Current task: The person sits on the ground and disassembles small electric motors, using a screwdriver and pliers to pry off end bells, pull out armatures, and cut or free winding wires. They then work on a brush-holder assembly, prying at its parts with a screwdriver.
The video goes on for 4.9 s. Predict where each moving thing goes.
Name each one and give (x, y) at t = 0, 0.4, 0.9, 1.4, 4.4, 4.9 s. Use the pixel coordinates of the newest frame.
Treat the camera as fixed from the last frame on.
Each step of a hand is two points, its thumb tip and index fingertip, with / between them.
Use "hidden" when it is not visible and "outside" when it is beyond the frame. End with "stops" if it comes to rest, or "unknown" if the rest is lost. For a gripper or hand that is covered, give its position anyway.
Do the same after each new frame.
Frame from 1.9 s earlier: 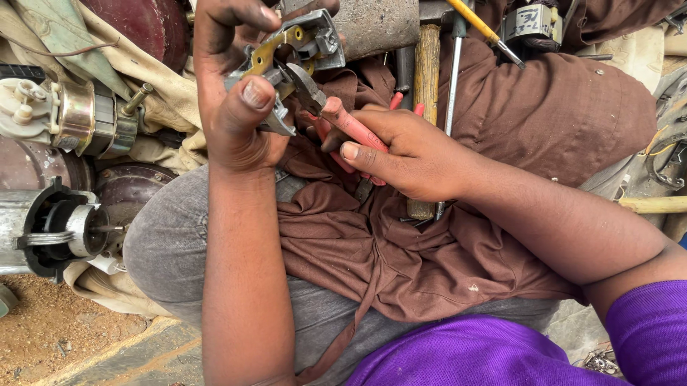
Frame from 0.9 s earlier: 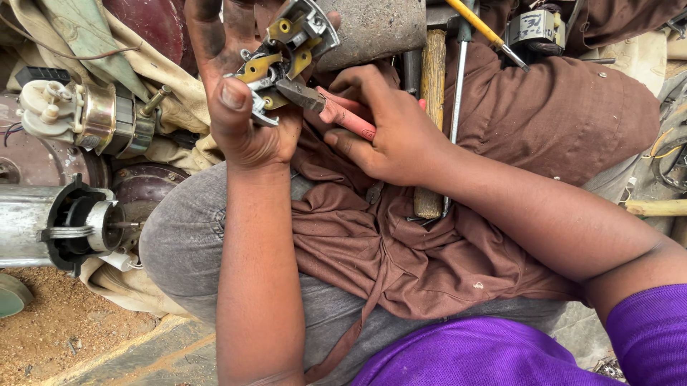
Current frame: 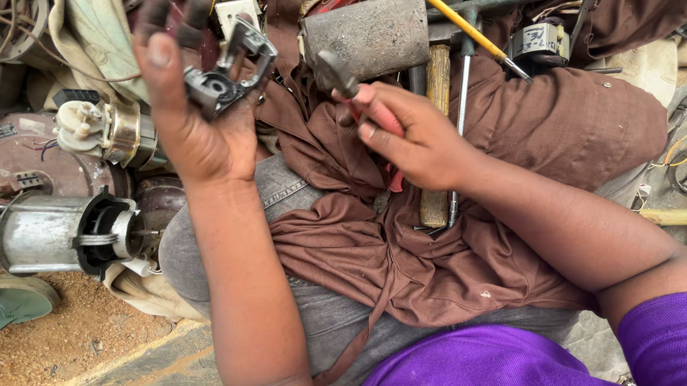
metal brush-holder bracket: (231, 73) outside (279, 77) (279, 77) (279, 77) hidden
red-handled cutting pliers: (363, 101) (368, 65) outside (453, 0) hidden hidden
silver cylindrical electric motor: (62, 233) (62, 233) (62, 233) (62, 233) (382, 240) (389, 244)
left hand: (178, 50)/(180, 2) (290, 37)/(235, 22) (343, 119)/(353, 100) (360, 178)/(323, 164) (398, 268)/(378, 242) (402, 262)/(398, 226)
right hand: (364, 134)/(362, 124) (363, 88)/(359, 91) outside (430, 40)/outside unknown

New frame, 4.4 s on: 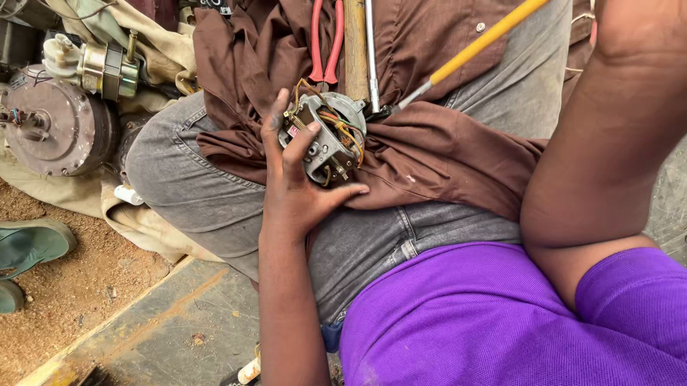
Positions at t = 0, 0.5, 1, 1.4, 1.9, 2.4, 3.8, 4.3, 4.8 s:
silver cylindrical electric motor: (324, 137) (332, 140) (347, 141) (352, 152) (358, 154) (348, 147) (356, 145) (358, 140) (361, 135)
left hand: (361, 184)/(311, 128) (365, 177)/(326, 109) (366, 179)/(363, 104) (366, 169)/(338, 93) (372, 126)/(370, 89) (328, 111)/(348, 83) (353, 110)/(359, 83) (354, 103)/(360, 79) (359, 99)/(364, 81)

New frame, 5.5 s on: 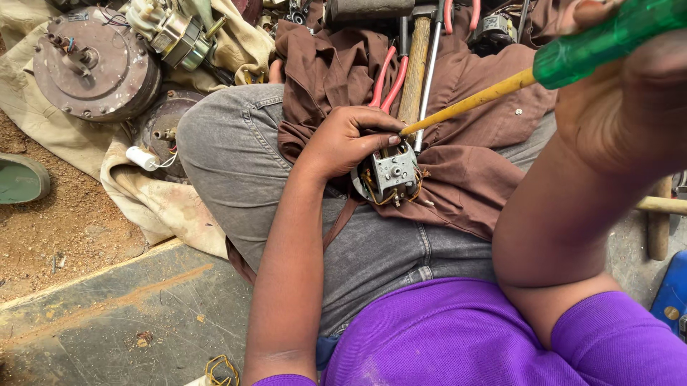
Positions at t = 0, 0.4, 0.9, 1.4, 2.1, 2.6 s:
yellow-shaft screwdriver with green handle: hidden hidden hidden (492, 79) (475, 64) (471, 64)

